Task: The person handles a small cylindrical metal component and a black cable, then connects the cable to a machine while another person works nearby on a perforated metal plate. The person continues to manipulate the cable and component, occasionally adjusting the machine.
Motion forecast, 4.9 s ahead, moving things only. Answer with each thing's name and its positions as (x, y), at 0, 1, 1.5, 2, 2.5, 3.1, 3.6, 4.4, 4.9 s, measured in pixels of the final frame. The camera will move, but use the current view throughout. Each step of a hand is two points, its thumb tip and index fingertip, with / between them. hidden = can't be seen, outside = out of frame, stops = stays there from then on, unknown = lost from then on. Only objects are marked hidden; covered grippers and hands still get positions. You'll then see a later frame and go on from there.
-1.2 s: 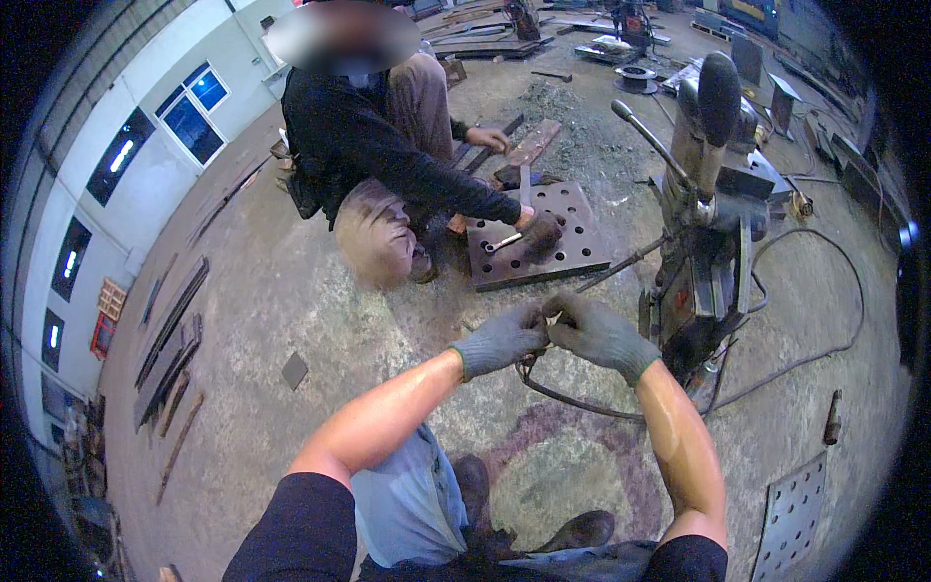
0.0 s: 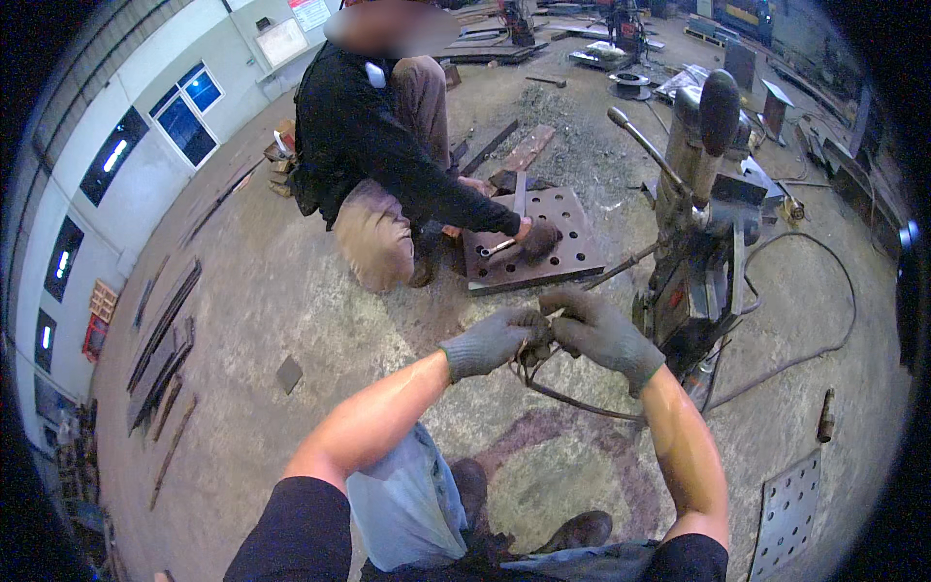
black power cable: (589, 406) (587, 401) (588, 395) (573, 393) (573, 399) (561, 401) (494, 353) (503, 411) (516, 410)
left hand: (544, 335)/(550, 339) (547, 334)/(544, 341) (533, 306)/(538, 308) (530, 303)/(529, 311) (526, 299)/(532, 295) (499, 273)/(499, 263) (597, 443)/(592, 423) (525, 485)/(527, 469) (546, 397)/(554, 384)
right hand: (552, 322)/(546, 318) (553, 326)/(552, 320) (576, 280)/(554, 300) (529, 336)/(521, 338) (532, 326)/(524, 340) (532, 334)/(527, 348) (541, 352)/(535, 342) (524, 409)/(536, 399) (553, 331)/(563, 323)

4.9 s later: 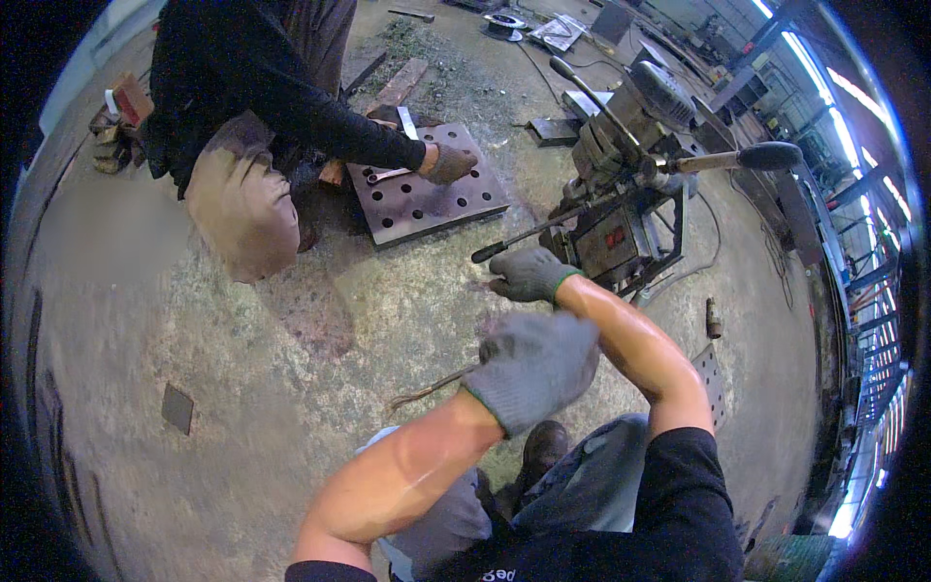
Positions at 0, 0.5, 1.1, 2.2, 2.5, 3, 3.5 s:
left hand: (578, 357)/(572, 342) (518, 298)/(494, 276) (475, 382)/(451, 337) (466, 420)/(430, 400) (430, 394)/(412, 374) (374, 373)/(370, 354) (225, 438)/(237, 438)
right hand: (493, 280)/(495, 270) (454, 322)/(455, 312) (396, 357)/(390, 345) (376, 326)/(375, 317) (429, 290)/(432, 284) (365, 307)/(367, 297) (622, 366)/(623, 383)

